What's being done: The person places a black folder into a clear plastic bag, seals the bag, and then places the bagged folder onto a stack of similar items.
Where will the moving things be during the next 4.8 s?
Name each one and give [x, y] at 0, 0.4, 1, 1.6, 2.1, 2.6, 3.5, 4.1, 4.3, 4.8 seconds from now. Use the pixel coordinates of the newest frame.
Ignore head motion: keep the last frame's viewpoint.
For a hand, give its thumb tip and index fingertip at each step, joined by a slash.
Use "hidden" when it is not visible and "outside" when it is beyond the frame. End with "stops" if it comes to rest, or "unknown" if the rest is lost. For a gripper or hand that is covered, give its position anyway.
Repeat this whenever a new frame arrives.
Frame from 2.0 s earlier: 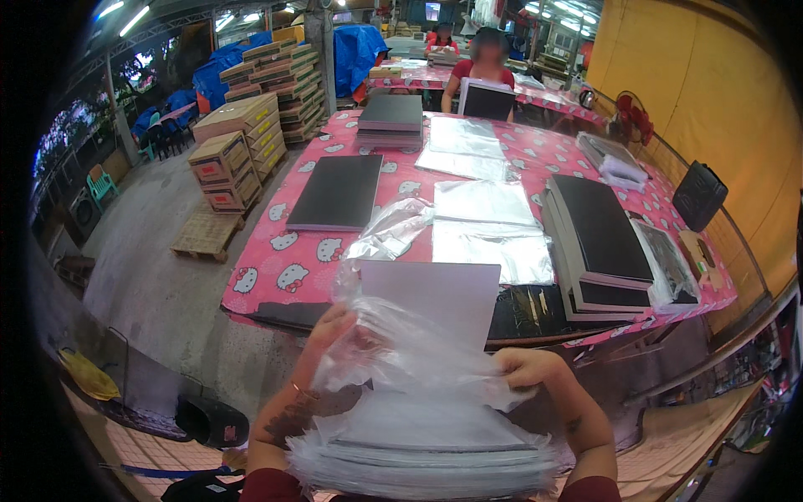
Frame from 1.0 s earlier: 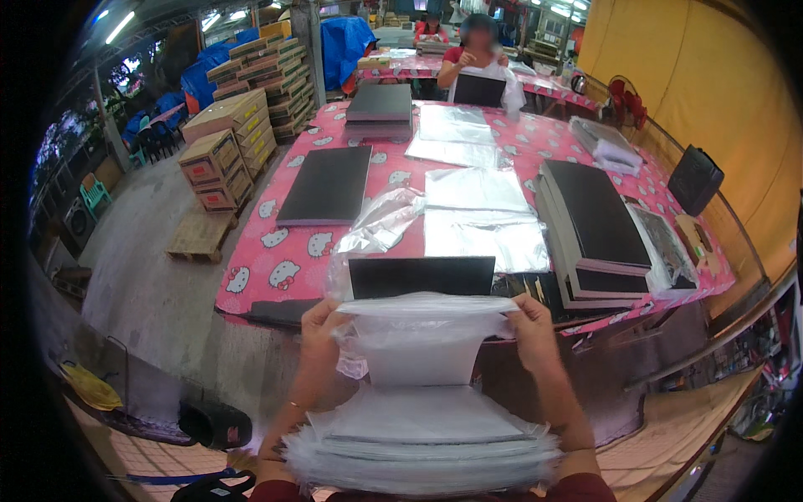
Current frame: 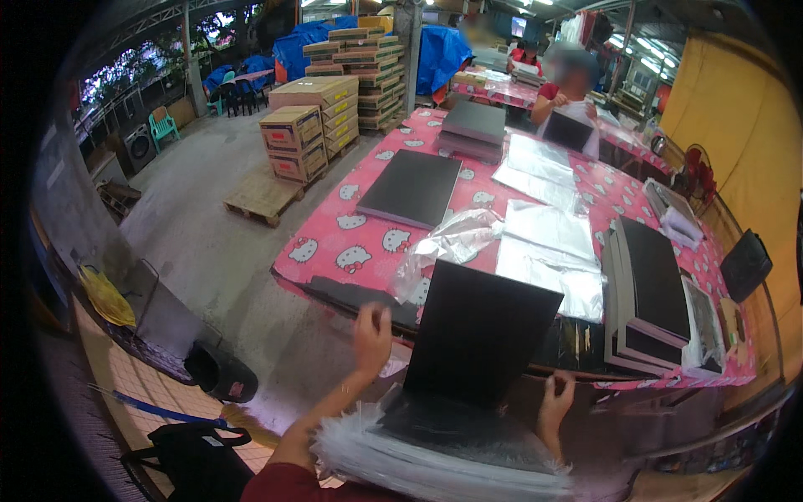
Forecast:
clear plastic bag: [449, 243] [487, 246] [536, 228] [466, 310] [465, 305] [631, 312] [513, 329] [500, 327] [519, 371] [523, 372]
clear plastic bag: [449, 243] [485, 244] [529, 224] [463, 307] [463, 301] [314, 175] [424, 257] stops
left hand: [389, 314]/[382, 309] [483, 211]/[477, 212] [481, 169]/[481, 173] [478, 306]/[473, 287] [469, 324]/[471, 319] [310, 188]/[308, 177] [470, 294]/[467, 292] [451, 317]/[429, 315] [482, 372]/[467, 369] [454, 367]/[448, 380]
right hand: [545, 380]/[551, 376] [486, 276]/[502, 247] [597, 239]/[627, 194] [503, 320]/[510, 313] [482, 328]/[475, 320] [717, 342]/[710, 327] [566, 314]/[550, 310] [576, 353]/[579, 352] [577, 391]/[560, 396] [585, 391]/[568, 381]

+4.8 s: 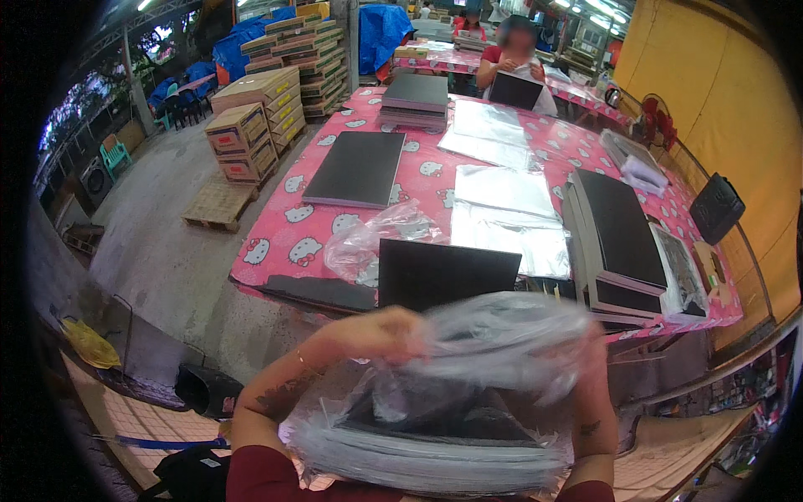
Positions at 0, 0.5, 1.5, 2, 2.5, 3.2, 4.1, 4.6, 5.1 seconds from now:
black and white folder board: [443, 291] [443, 291] [433, 393] [436, 399] [419, 345] [429, 404] [437, 405] stops
clear plastic bag: [496, 344] [474, 321] [440, 373] [427, 391] [402, 330] [427, 401] [437, 407] stops
clear plastic bag: [376, 238] [376, 238] [376, 238] [376, 238] [376, 238] [376, 238] [376, 238] [410, 249] [451, 303]
left hand: [417, 350]/[415, 363] [372, 319]/[378, 317] [370, 353]/[379, 349] [363, 371]/[373, 364] [362, 325]/[368, 312] [372, 373]/[381, 375] [355, 319]/[353, 308] [421, 229]/[395, 231] [424, 282]/[425, 277]
right hand: [564, 358]/[544, 349] [540, 339]/[534, 328] [496, 379]/[491, 375] [500, 383]/[494, 386] [540, 346]/[537, 330] [490, 391]/[483, 382] [521, 365]/[521, 366] [455, 303]/[431, 297] [507, 299]/[493, 295]

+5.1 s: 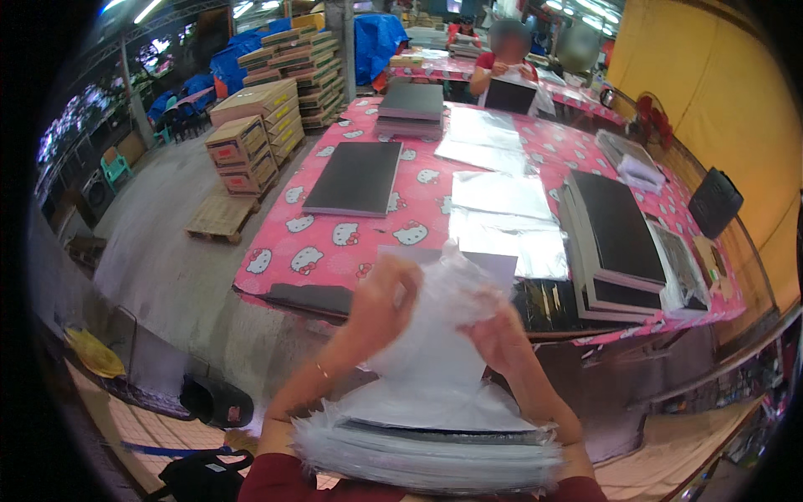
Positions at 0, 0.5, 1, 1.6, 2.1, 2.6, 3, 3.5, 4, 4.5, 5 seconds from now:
clear plastic bag: [445, 305] [465, 268] [448, 349] [487, 334] [451, 274] [453, 272] [455, 329] [432, 401] [436, 407] stops
white and black folder board: [439, 324] [439, 324] [439, 324] [439, 324] [444, 318] [447, 315] [448, 350] [431, 404] stops
clear plastic bag: hidden hidden hidden hidden hidden hidden hidden hidden hidden [497, 241] [510, 210]
clear plastic bag: hidden hidden hidden hidden hidden hidden hidden hidden hidden [496, 241] [508, 211]
clear plastic bag: hidden hidden hidden hidden hidden hidden hidden hidden hidden [495, 241] [509, 215]
left hand: [418, 285]/[419, 280] [405, 301]/[404, 272] [400, 323]/[401, 348] [381, 342]/[396, 343] [376, 268]/[374, 245] [379, 268]/[378, 238] [366, 309]/[371, 304] [378, 376]/[384, 375] [367, 349]/[375, 352] [354, 327]/[359, 328] [472, 228]/[473, 225]
right hand: [501, 299]/[487, 295] [524, 309]/[528, 300] [523, 381]/[509, 376] [555, 300]/[544, 307] [519, 285]/[517, 257] [529, 289]/[523, 252] [531, 330]/[523, 324] [486, 380]/[481, 378] [522, 267]/[527, 261] [501, 254]/[503, 248] [507, 183]/[495, 185]

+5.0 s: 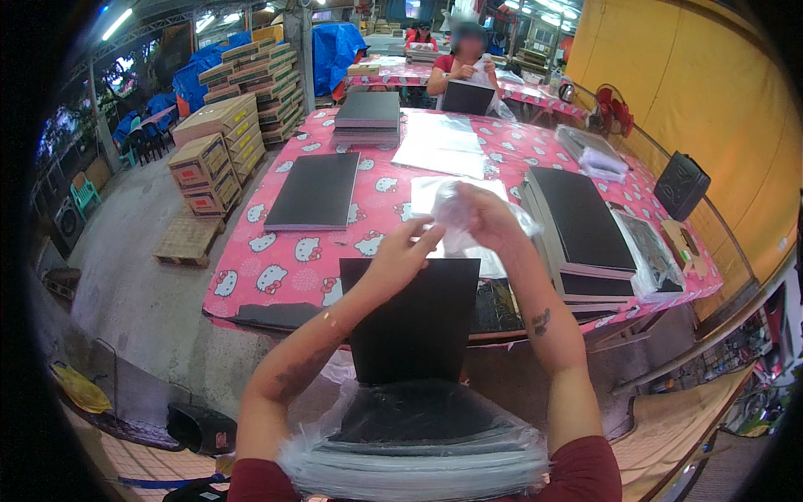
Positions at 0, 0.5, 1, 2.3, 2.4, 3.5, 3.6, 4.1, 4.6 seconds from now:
clear plastic bag: [462, 216] [234, 124] [319, 251] stops
clear plastic bag: [464, 216] [543, 165] [490, 216] [220, 145] [319, 223] [299, 221] stops
clear plastic bag: [467, 218] [549, 169] [496, 217] [511, 216] [503, 233] [437, 292] [410, 287] [431, 307] [426, 313]
left hand: [429, 236]/[431, 232] [261, 178]/[257, 170] [270, 167]/[275, 162] [249, 189]/[239, 174] [302, 225]/[299, 210] [393, 307]/[397, 299] [373, 274]/[372, 273] [419, 298]/[417, 230] [347, 343]/[337, 323]
right hand: [463, 186]/[451, 189] [642, 183]/[630, 170] [552, 181]/[534, 178] [610, 196]/[600, 190] [603, 196]/[597, 188] [428, 362]/[422, 330] [448, 310]/[470, 292] [479, 285]/[483, 276] [521, 319]/[536, 305]

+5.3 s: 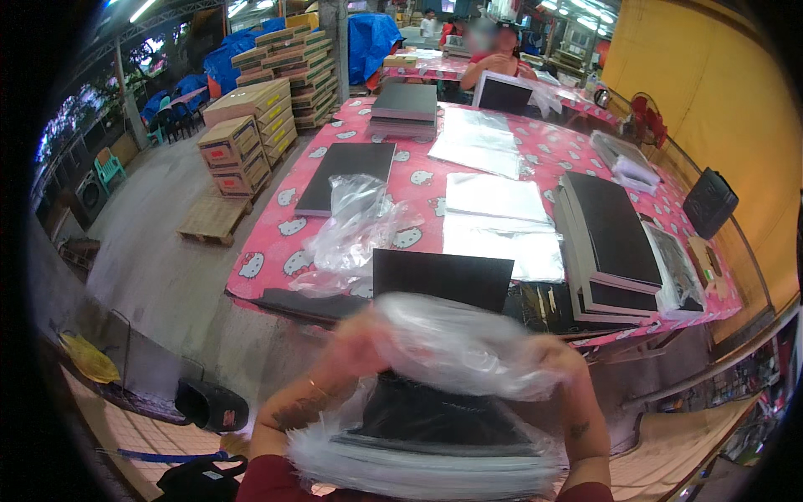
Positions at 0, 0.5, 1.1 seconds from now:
clear plastic bag: [458, 346] [473, 356] [445, 308]
left hand: [389, 324]/[419, 341] [389, 353]/[401, 360] [368, 298]/[375, 284]
right hand: [531, 369]/[515, 366] [543, 344]/[522, 346] [510, 310]/[510, 295]

